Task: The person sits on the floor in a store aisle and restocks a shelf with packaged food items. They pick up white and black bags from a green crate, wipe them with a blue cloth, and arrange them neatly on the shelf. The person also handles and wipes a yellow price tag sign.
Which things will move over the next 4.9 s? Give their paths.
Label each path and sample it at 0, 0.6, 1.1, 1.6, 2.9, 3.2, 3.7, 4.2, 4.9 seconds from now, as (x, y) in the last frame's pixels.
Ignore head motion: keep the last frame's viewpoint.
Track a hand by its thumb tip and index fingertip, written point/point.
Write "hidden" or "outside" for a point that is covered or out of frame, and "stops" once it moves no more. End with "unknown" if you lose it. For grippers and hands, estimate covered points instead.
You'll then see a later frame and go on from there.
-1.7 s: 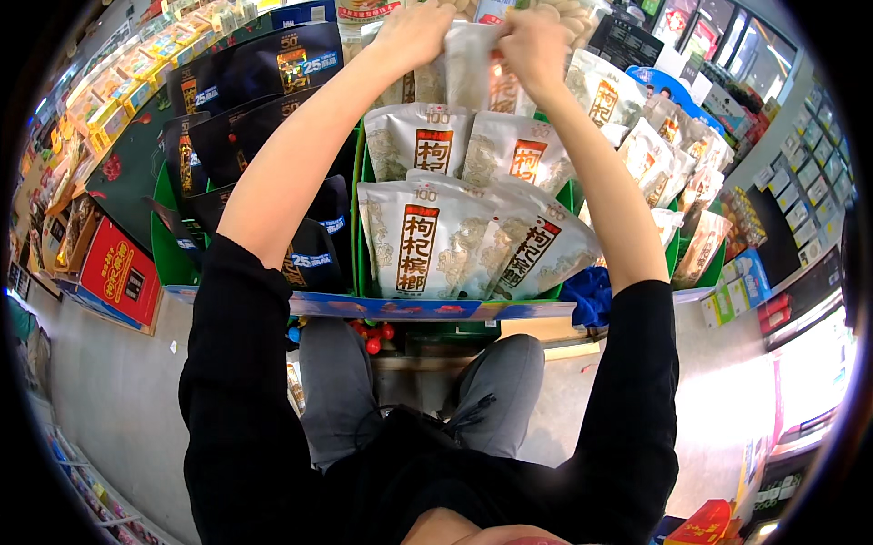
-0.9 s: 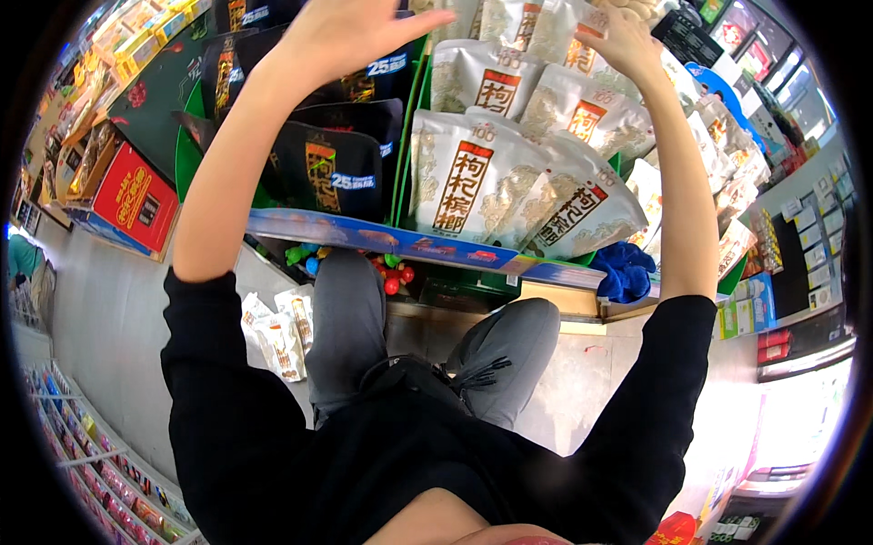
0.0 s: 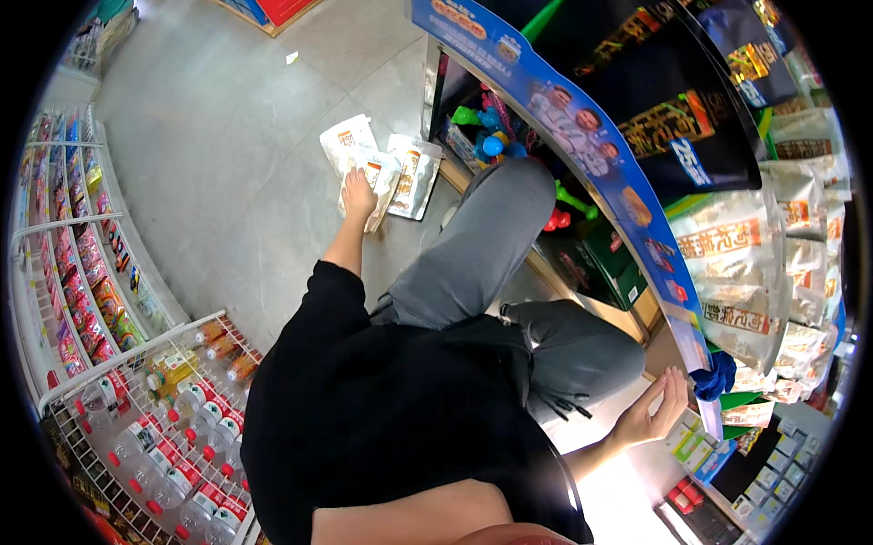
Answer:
white snack pouch with orange label: (371, 188) (371, 207) (365, 221) (362, 215) (423, 195) (533, 242) (709, 360) (821, 308) (786, 255)
white snack pouch with orange label: (791, 202) (791, 202) (791, 202) (791, 202) (791, 202) (791, 202) (791, 202) (798, 215) (798, 183)
white snack pouch with orange label: (805, 277) (805, 277) (805, 277) (805, 277) (805, 277) (805, 277) (805, 277) (805, 277) (798, 218)
left hand: (372, 192)/(360, 169) (377, 172)/(375, 168) (364, 193)/(369, 176) (378, 185)/(376, 185) (410, 193)/(403, 178) (508, 258)/(503, 141) (723, 346)/(719, 332) (799, 220)/(805, 184) (788, 180)/(794, 177)
right hand: (667, 379)/(671, 370) (623, 356)/(632, 347) (608, 340)/(620, 331) (565, 311)/(572, 299) (440, 205)/(424, 188) (623, 284)/(623, 260) (709, 395)/(715, 373) (816, 347)/(819, 329) (791, 305)/(801, 297)

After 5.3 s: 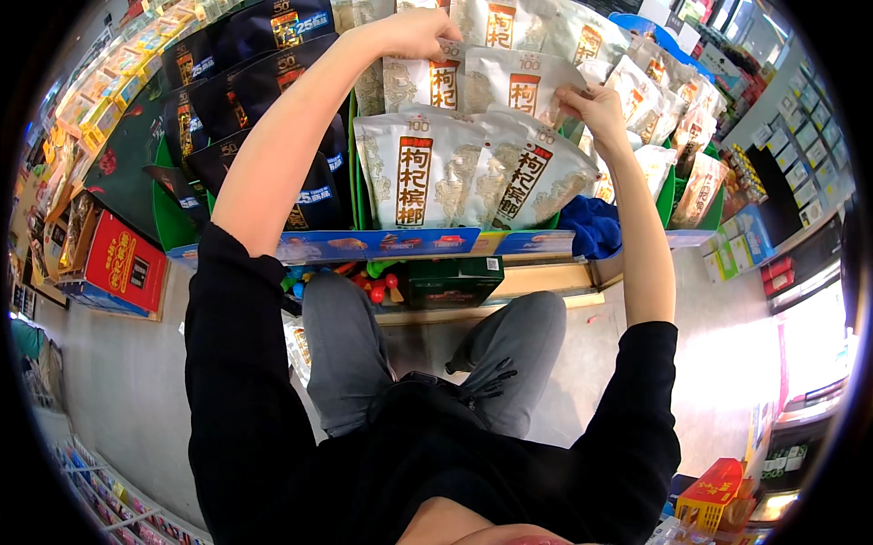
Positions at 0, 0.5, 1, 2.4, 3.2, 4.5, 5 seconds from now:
white snack pouch with orange label: (297, 347) (297, 347) (297, 347) (297, 347) (297, 347) (283, 365) (249, 349)
white snack pouch with orange label: (428, 79) (428, 82) (427, 81) (451, 93) (427, 75) stops
left hand: (440, 57)/(453, 45) (424, 80)/(419, 62) (436, 71)/(417, 50) (504, 54)/(516, 37) (263, 359)/(268, 358) (284, 401)/(283, 393) (276, 375)/(273, 393)
right hand: (561, 90)/(557, 87) (555, 79)/(556, 54) (528, 65)/(539, 64) (622, 81)/(621, 71) (464, 324)/(457, 314) (283, 332)/(273, 325) (268, 327)/(264, 321)

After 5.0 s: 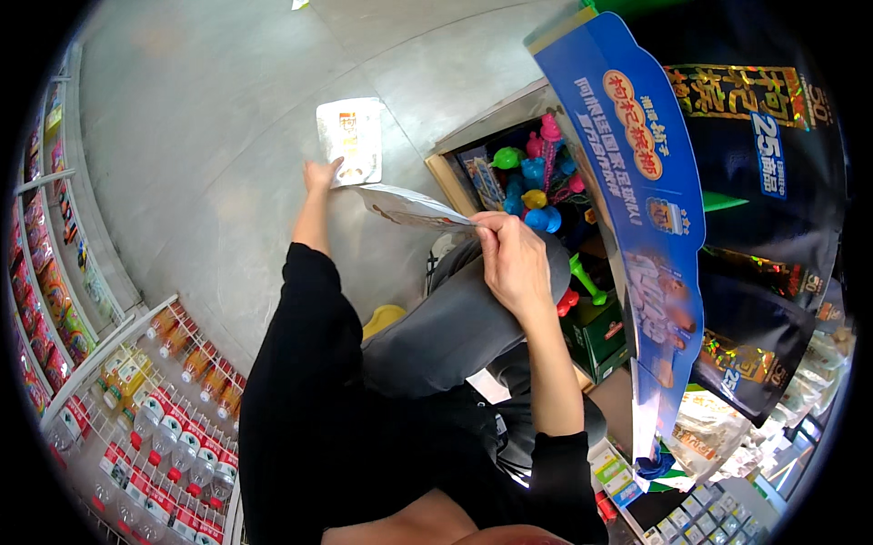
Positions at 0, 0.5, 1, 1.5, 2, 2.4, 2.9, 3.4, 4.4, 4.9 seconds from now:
white snack pouch with orange label: (413, 207) (401, 238) (542, 402) (639, 530) (639, 466) (704, 512) (764, 439) (760, 404) (771, 469) (802, 379)
white snack pouch with orange label: (351, 140) (334, 145) (362, 245) (641, 498) (677, 483) (685, 498) (697, 480) (679, 507) (785, 451) hidden
left hand: (342, 158)/(314, 163) (328, 189)/(313, 182) (333, 304)/(344, 226) (584, 489)/(614, 465) (616, 485)/(646, 453) (637, 499)/(672, 460) (694, 449)/(719, 434) (672, 466)/(689, 463) (788, 451)/(812, 423) unknown
right hand: (479, 230)/(487, 222) (468, 225)/(479, 222) (571, 426)/(593, 424) (669, 525)/(673, 526) (607, 487)/(629, 451) (679, 524)/(690, 508) (743, 460)/(749, 448) (742, 431)/(750, 418) (772, 480)/(780, 471) (786, 402)/(792, 392)

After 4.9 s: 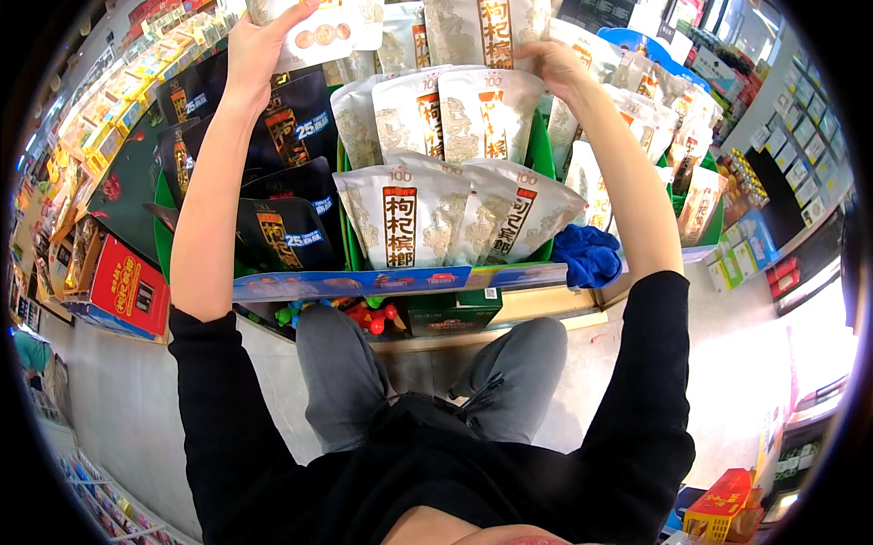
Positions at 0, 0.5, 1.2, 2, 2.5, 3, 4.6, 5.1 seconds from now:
white snack pouch with orange label: (491, 30) (500, 34) (496, 105) (531, 103) (500, 176) (484, 303) (462, 317) (430, 299)
white snack pouch with orange label: (325, 25) (324, 25) (254, 74) (319, 138) (457, 306) (406, 287) (393, 286) (490, 294)
blue cloth: (587, 255) (587, 255) (587, 255) (587, 255) (587, 255) (587, 255) (575, 237) (459, 360)
left hand: (311, 7)/outside (313, 10)/(297, 4) (264, 111)/(249, 87) (336, 200)/(321, 169) (421, 369)/(428, 294) (386, 340)/(398, 308) (388, 338)/(381, 312) (456, 355)/(450, 322)
right hand: (515, 49)/(513, 41) (528, 45)/(529, 41) (532, 130)/(530, 108) (546, 145)/(549, 136) (522, 308)/(524, 282) (551, 276)/(583, 241) (580, 234)/(588, 233) (479, 375)/(490, 346)

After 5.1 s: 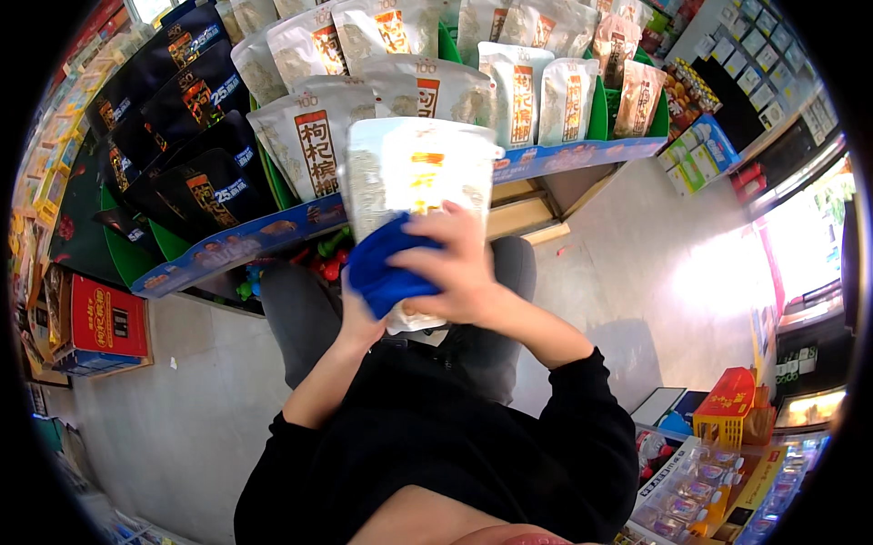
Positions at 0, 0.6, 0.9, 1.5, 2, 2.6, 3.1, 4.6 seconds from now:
white snack pouch with orange label: (359, 219) (315, 204) (446, 275) (453, 305) (452, 304) (454, 281) (449, 318) (473, 305)
white snack pouch with orange label: (420, 204) (394, 238) (356, 244) (377, 240) (374, 246) (375, 239) (395, 236) (418, 241)
blue cloth: (390, 266) (443, 185) (459, 221) hidden hidden hidden hidden hidden
small white snack pouch: (514, 95) (514, 95) (514, 95) (514, 95) (507, 97) (513, 113) (505, 105) (508, 104)
small white snack pouch: (567, 101) (567, 101) (567, 101) (567, 101) (551, 101) (555, 112) (548, 112) (544, 111)
left hand: (399, 272)/(387, 242) (378, 284)/(374, 254) (328, 302)/(347, 243) (355, 290)/(363, 259) (353, 295)/(360, 267) (358, 289)/(364, 263) (376, 286)/(380, 258) (395, 294)/(399, 265)
right hand: (420, 282)/(419, 245) (461, 186)/(473, 186) (441, 220)/(438, 212) (533, 124)/(536, 103) (552, 72)/(558, 61) (560, 88)/(551, 79) (552, 87)/(537, 60) (560, 80)/(553, 61)

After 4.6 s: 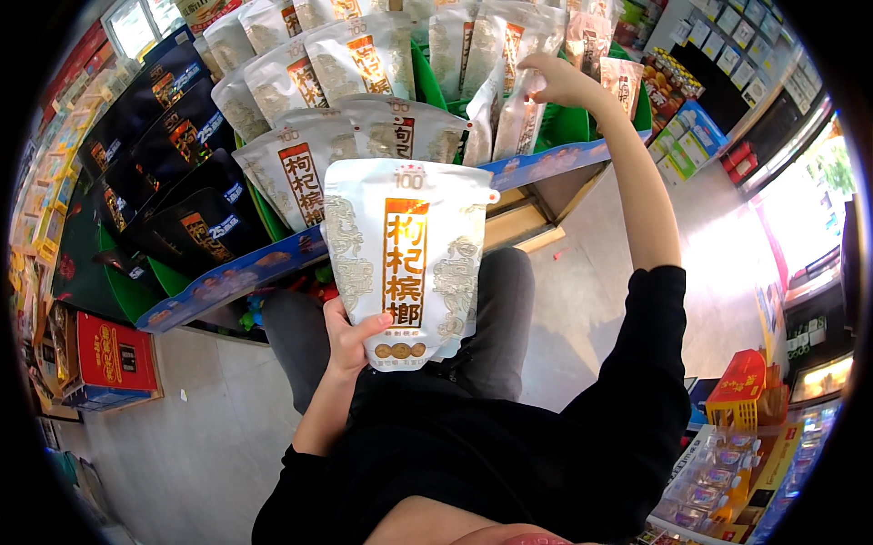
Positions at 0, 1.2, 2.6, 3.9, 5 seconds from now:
white snack pouch with orange label: (405, 263) (419, 258) (433, 262) (396, 274) (533, 223)
small white snack pouch: hidden (565, 104) (551, 124) stops
left hand: (388, 316)/(389, 288) (380, 280)/(393, 263) (380, 288)/(404, 270) (339, 308)/(368, 288) (433, 258)/(432, 193)
right hand: (533, 86)/(523, 68) (589, 75)/(581, 68) (540, 114)/(530, 58) (476, 100)/(504, 80) (558, 243)/(557, 185)

